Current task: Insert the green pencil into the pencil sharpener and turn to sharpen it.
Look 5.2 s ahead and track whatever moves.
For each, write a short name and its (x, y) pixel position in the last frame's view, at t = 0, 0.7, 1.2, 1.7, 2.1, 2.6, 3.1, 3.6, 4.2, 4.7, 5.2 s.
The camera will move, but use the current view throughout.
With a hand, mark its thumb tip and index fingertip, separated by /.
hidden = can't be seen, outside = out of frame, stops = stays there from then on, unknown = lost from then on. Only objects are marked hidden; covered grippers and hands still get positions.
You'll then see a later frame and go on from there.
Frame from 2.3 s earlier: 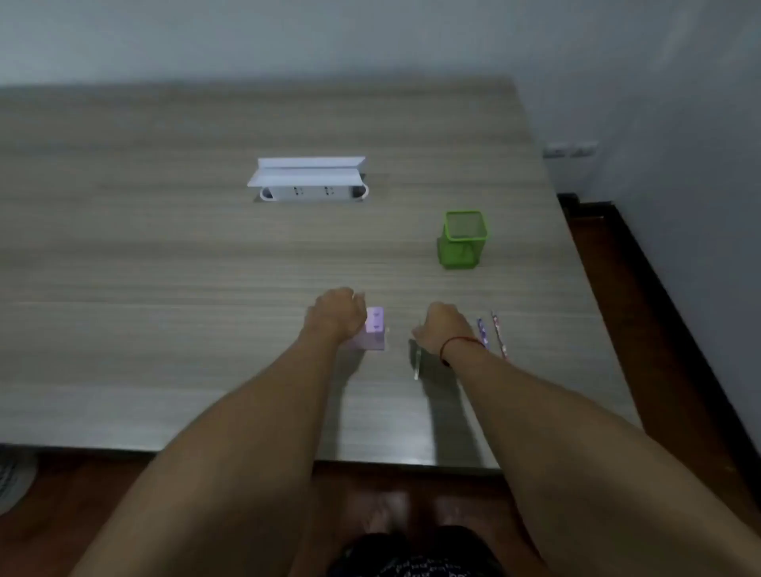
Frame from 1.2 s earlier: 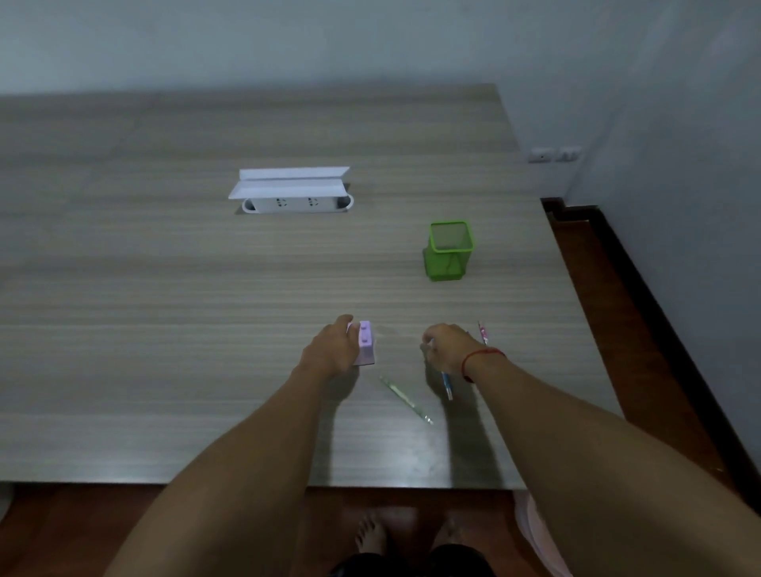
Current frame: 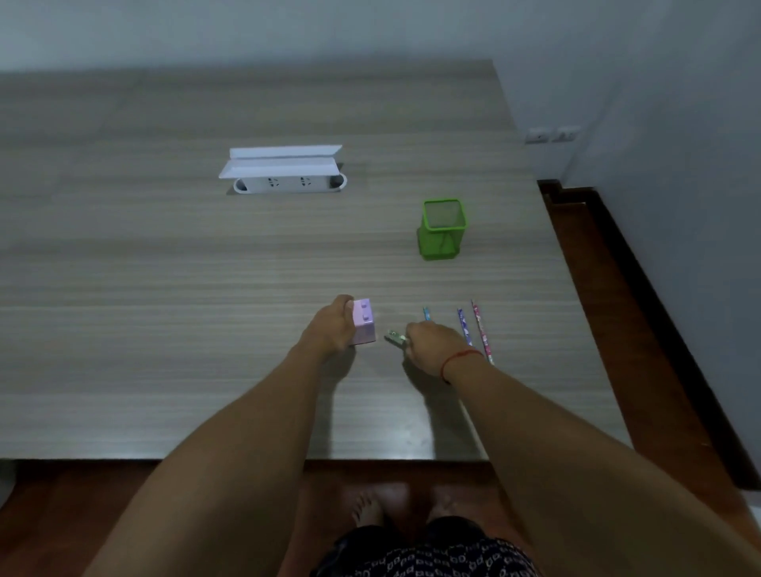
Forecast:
pink pencil sharpener: (361, 321) (373, 324) (370, 324) (368, 325) (366, 326) (363, 325) (356, 329) (349, 329) (346, 328) stops
green pencil: (400, 340) (398, 322) (399, 322) (395, 316) (395, 318) (385, 317) (388, 312) stops
left hand: (349, 302)/(351, 305) (363, 304)/(362, 306) (363, 306)/(356, 311) (359, 305)/(352, 311) (358, 306)/(352, 313) (336, 304)/(334, 300) (329, 338)/(325, 360) (332, 359)/(331, 363) (325, 318)/(325, 314) (331, 376)/(323, 373) (315, 312)/(314, 312)
right hand: (413, 342)/(413, 339) (408, 317)/(403, 321) (395, 322)/(396, 330) (389, 318)/(387, 325) (390, 320)/(388, 328) (388, 324)/(388, 306) (370, 339)/(362, 307) (354, 327)/(361, 312) (343, 323)/(355, 314) (341, 322)/(353, 315) (351, 318)/(353, 314)

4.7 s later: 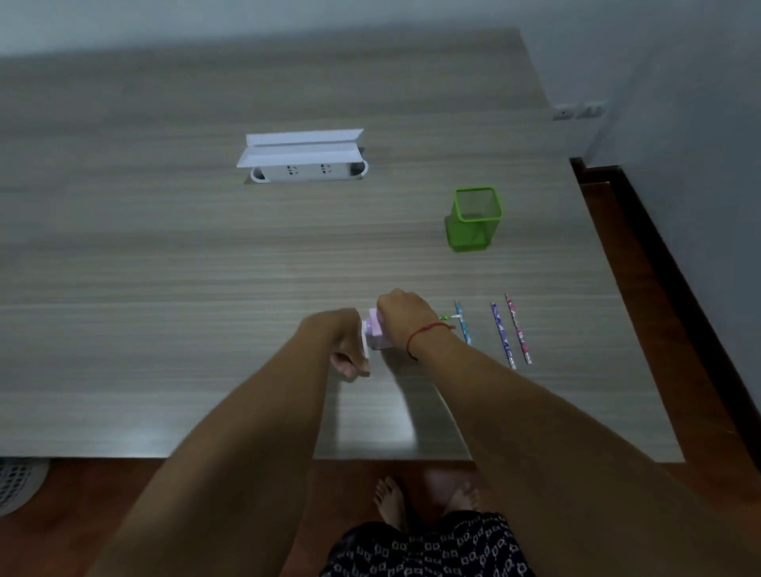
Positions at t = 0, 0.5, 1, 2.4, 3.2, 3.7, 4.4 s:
left hand: (364, 376)/(356, 374) (345, 310)/(344, 311) (363, 374)/(358, 371) (342, 303)/(340, 305) (356, 354)/(349, 354) (344, 301)/(340, 304) (345, 334)/(340, 328)
right hand: (375, 322)/(386, 315) (385, 318)/(385, 312) (385, 349)/(377, 296) (392, 332)/(380, 312) (376, 356)/(384, 321) (381, 330)/(378, 290) (376, 338)/(375, 318)

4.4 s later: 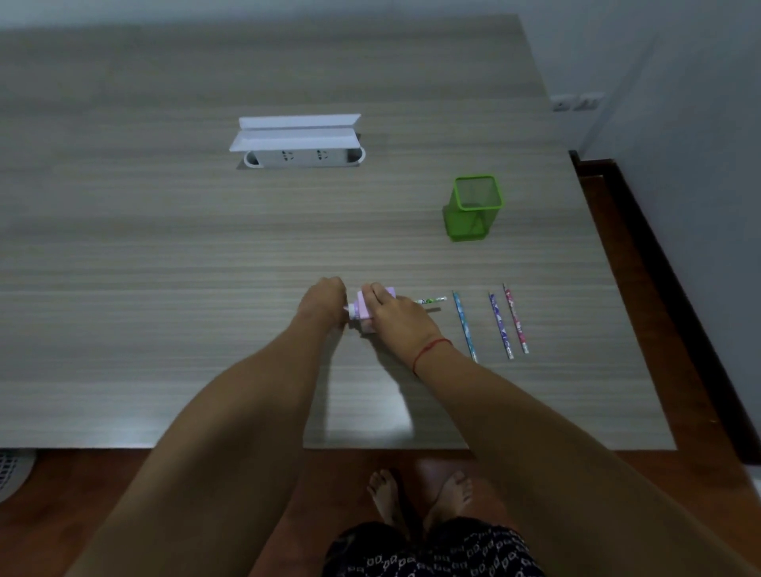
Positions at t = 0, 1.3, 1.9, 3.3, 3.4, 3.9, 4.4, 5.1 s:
pink pencil sharpener: (367, 308) (361, 305) (359, 303) (357, 306) (355, 307) (352, 308) stops
left hand: (343, 322)/(338, 317) (340, 312)/(337, 301) (346, 350)/(337, 351) (344, 327)/(336, 327) (331, 317)/(328, 320) (344, 347)/(335, 348) (331, 336)/(328, 341) (326, 303)/(325, 308)
right hand: (376, 326)/(374, 306) (377, 307)/(377, 314) (376, 331)/(372, 305) (361, 301)/(363, 285) (359, 301)/(362, 287) (352, 301)/(357, 291) stops

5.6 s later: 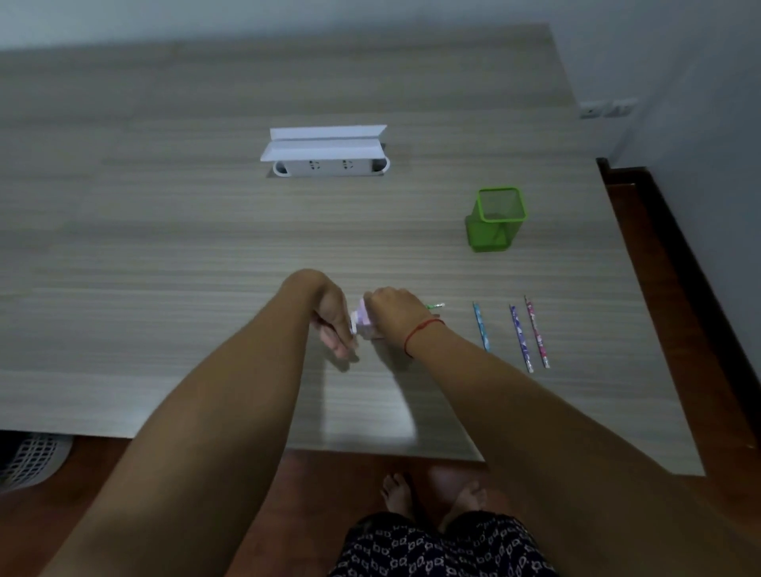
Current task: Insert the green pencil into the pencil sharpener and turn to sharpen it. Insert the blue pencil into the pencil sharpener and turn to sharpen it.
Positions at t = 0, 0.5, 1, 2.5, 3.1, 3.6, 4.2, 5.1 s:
pink pencil sharpener: (365, 318) (370, 312) (387, 312) (404, 322) stops
green pencil: (433, 306) (433, 306) (410, 315) (464, 347) stops
blue pencil: (482, 330) (482, 330) (482, 330) (482, 330) (497, 326) (505, 320) (470, 334) (450, 327)
left hand: (351, 350)/(345, 354) (359, 329)/(350, 324) (379, 279)/(377, 306) (397, 301)/(390, 307) (396, 298)/(390, 309) (393, 298)/(389, 299) (400, 297)/(392, 309) (392, 308)/(390, 302)
right hand: (364, 316)/(370, 309) (370, 320)/(377, 301) (417, 314)/(417, 310) (472, 328)/(482, 329) (486, 334)/(487, 335) (487, 333)/(490, 326) (464, 334)/(460, 337) (438, 322)/(437, 327)

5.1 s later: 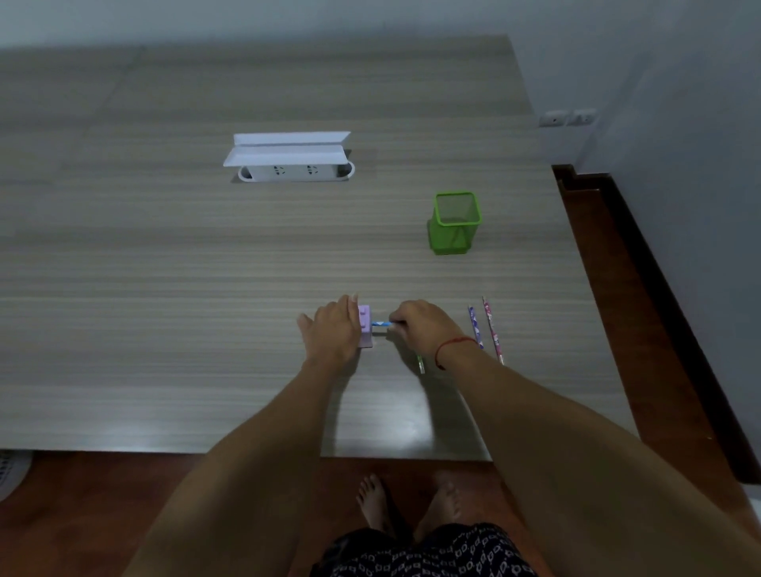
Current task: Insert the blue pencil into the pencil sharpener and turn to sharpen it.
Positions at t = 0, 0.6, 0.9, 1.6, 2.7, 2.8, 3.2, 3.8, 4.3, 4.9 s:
pink pencil sharpener: (364, 326) (356, 326) (342, 327) (344, 326) (340, 322) (339, 323) (339, 326) (336, 328) (338, 324) (334, 329)
blue pencil: (386, 325) (369, 326) (376, 330) stops
left hand: (350, 311)/(350, 305) (329, 294)/(336, 301) (309, 344)/(306, 315) (328, 342)/(323, 352) (314, 302)/(313, 302) (310, 313)/(312, 312) (319, 357)/(313, 356) (318, 374)/(310, 373) (317, 315)/(316, 314) (319, 363)/(314, 361)
right hand: (395, 323)/(395, 328) (374, 331)/(374, 318) (354, 344)/(339, 295) (360, 332)/(340, 303) (350, 364)/(352, 336) (352, 355)/(352, 332) (351, 333)/(335, 304) (346, 348)/(336, 313) (345, 329)/(338, 302) (339, 331)/(335, 306)

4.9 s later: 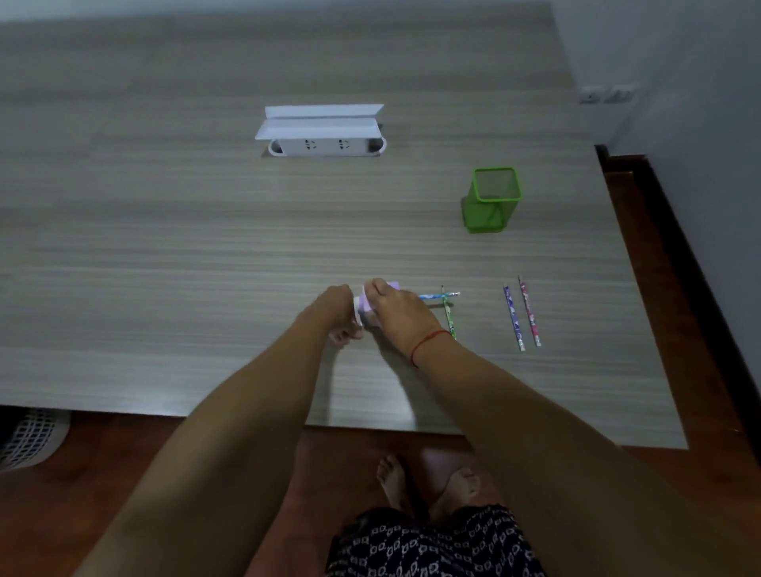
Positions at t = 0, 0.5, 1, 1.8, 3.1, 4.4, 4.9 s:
left hand: (354, 338)/(350, 335) (353, 293)/(346, 293) (346, 336)/(341, 335) (347, 330)/(337, 329) (355, 331)/(351, 330) (343, 295)/(336, 295) (348, 351)/(343, 353)
right hand: (376, 306)/(371, 281) (376, 304)/(373, 284) (371, 309)/(369, 287) (368, 309)/(370, 294) (368, 303)/(373, 294) (360, 299)/(364, 286) (358, 310)/(361, 301)

